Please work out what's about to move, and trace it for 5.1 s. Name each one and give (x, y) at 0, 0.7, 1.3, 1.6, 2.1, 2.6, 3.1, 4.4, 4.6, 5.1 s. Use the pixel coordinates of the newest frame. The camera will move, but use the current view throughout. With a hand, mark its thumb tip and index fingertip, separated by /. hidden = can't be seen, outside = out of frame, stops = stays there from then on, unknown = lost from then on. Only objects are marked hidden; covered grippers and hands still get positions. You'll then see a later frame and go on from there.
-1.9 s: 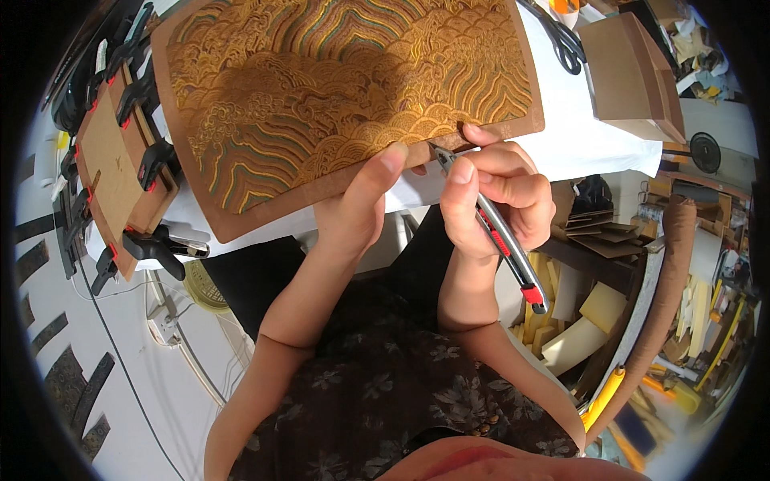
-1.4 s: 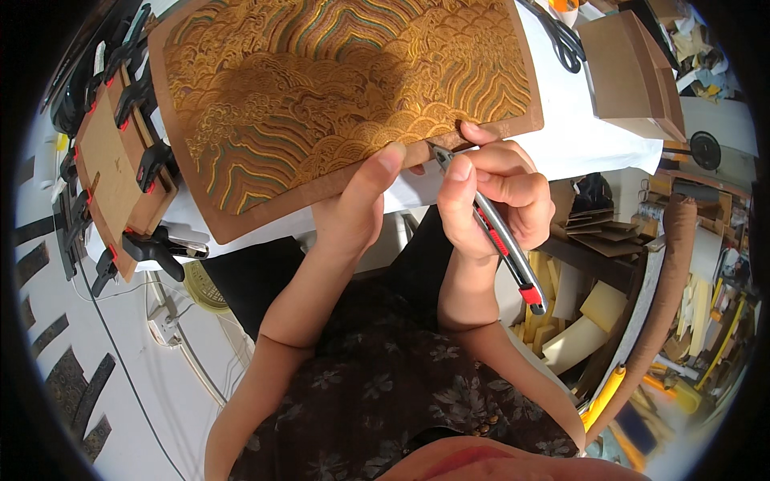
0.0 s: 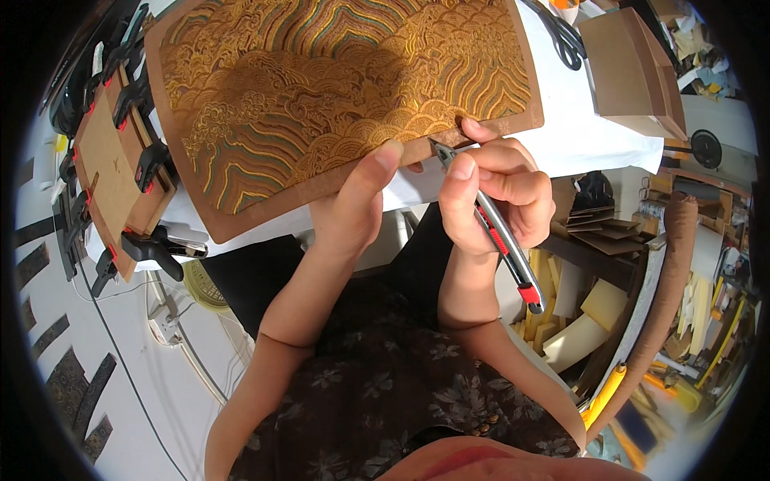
silver, black and red utility knife: (493, 228) (494, 229) (492, 228) (497, 228) (494, 229) (492, 228) (492, 228) (492, 228) (503, 232) (512, 259)
right hand: (453, 151)/(489, 180) (456, 151)/(484, 182) (453, 149)/(485, 184) (457, 153)/(487, 184) (453, 151)/(484, 182) (452, 149)/(483, 184) (449, 149)/(487, 181) (451, 152)/(487, 184) (470, 156)/(497, 184) (516, 233)/(488, 201)

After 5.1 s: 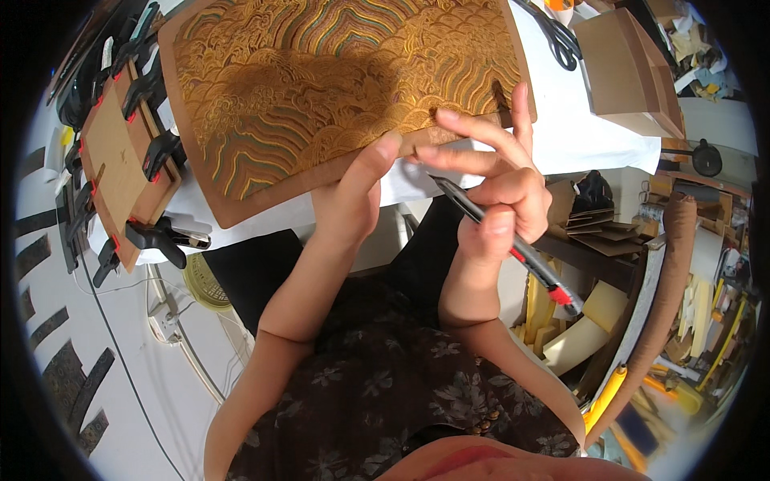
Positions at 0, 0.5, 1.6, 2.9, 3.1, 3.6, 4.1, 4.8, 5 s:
gold brocade panel with brown border: (343, 75) (347, 72) (339, 48) (367, 68) (352, 61) (293, 77) (298, 93) (299, 99) (297, 101)
silver, black and red utility knife: (508, 243) (514, 232) (522, 235) (555, 220) (548, 218) (496, 234) (458, 255) (447, 252) (451, 251)
left hand: (386, 143)/(382, 117) (402, 158)/(390, 127) (328, 137)/(332, 79) (245, 162)/(303, 75) (184, 125)/(252, 60) (341, 159)/(317, 100) (348, 166)/(339, 108) stops
right hand: (509, 215)/(483, 190) (555, 235)/(491, 188) (571, 254)/(521, 197) (603, 212)/(553, 180) (595, 205)/(543, 178) (542, 224)/(488, 184) (415, 204)/(453, 215) (406, 189)/(445, 214) (411, 184)/(452, 215)

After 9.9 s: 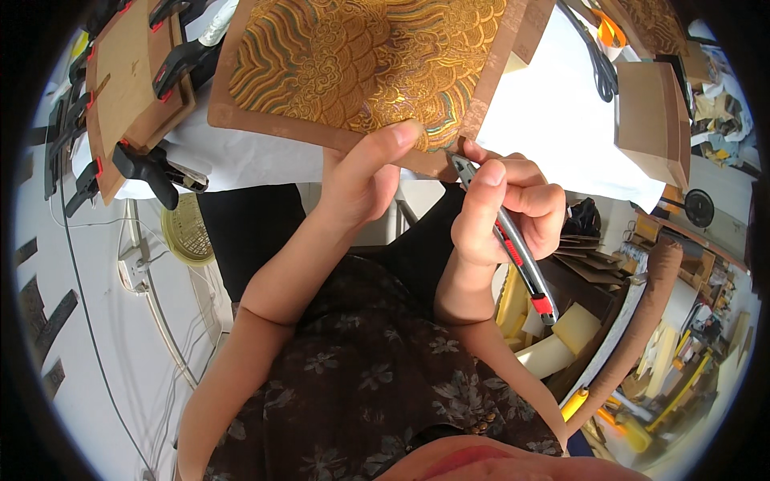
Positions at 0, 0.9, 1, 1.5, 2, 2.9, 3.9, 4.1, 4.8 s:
right hand: (484, 158)/(505, 198) (486, 160)/(508, 198) (486, 161)/(508, 199) (482, 159)/(504, 197) (480, 160)/(502, 198) (523, 226)/(534, 198) (473, 163)/(499, 202) (477, 162)/(504, 201) (479, 159)/(505, 201)

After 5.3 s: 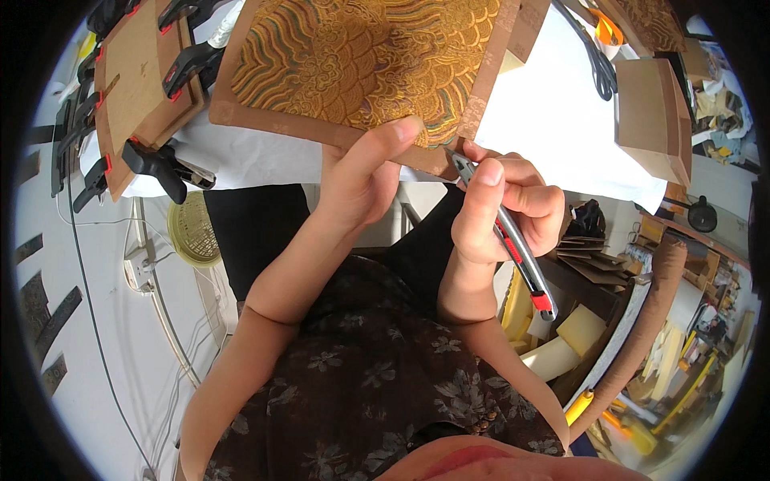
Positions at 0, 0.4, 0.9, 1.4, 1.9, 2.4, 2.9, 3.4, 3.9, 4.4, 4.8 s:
gold brocade panel with brown border: (365, 43) (364, 43) (363, 43) (364, 43) (364, 44) (364, 44) (365, 44) (368, 41) (389, 40) (407, 47) (411, 38)
silver, black and red utility knife: (508, 231) (506, 231) (507, 230) (509, 229) (508, 229) (507, 229) (507, 230) (510, 226) (546, 237) (533, 230) (532, 235)
left hand: (405, 123)/(403, 71) (408, 125)/(406, 71) (407, 124)/(403, 70) (398, 122)/(404, 68) (406, 125)/(400, 69) (408, 126)/(404, 70) (406, 126)/(402, 71) (398, 134)/(385, 76) (363, 148)/(370, 74) (210, 110)/(274, 38) (222, 103)/(280, 40)
right hand: (479, 157)/(504, 195) (474, 156)/(501, 194) (479, 155)/(504, 193) (480, 154)/(507, 193) (481, 154)/(505, 192) (481, 155)/(505, 190) (482, 155)/(505, 193) (511, 210)/(530, 194) (574, 236)/(567, 218) (555, 220)/(549, 194) (544, 221)/(546, 194)

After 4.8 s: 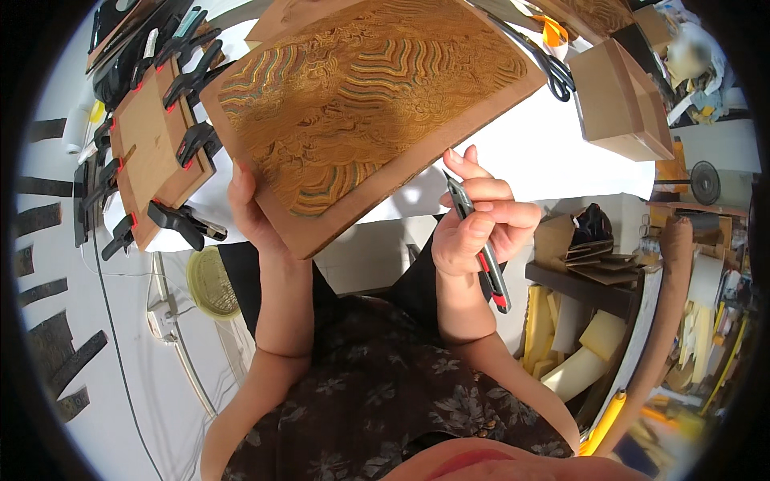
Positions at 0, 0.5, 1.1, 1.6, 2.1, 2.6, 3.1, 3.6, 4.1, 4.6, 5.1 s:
gold brocade panel with brown border: (359, 99) (370, 91) (371, 96) (367, 97) (367, 97) (365, 104) (386, 75) (372, 70) (353, 73) (365, 88) (362, 92)
silver, black and red utility knife: (479, 240) (481, 234) (486, 213) (466, 212) (471, 209) (519, 221) (536, 225) (533, 226) (528, 225) (471, 232) (447, 217)
left hand: (224, 172)/(261, 117) (210, 118)/(257, 82) (308, 176)/(299, 126) (304, 177)/(296, 129) (303, 178)/(295, 129) (247, 166)/(262, 115) (219, 150)/(243, 103) (231, 141)/(251, 99) (293, 112)/(313, 68) (337, 141)/(330, 95) (340, 149)/(324, 106)
right hand: (480, 225)/(490, 203) (477, 210)/(488, 193) (472, 154)/(482, 180) (432, 153)/(453, 177) (438, 150)/(456, 175) (540, 180)/(537, 197) (561, 190)/(550, 202) (553, 192)/(546, 199) (550, 190)/(540, 200) (446, 181)/(472, 195) (410, 154)/(437, 181)

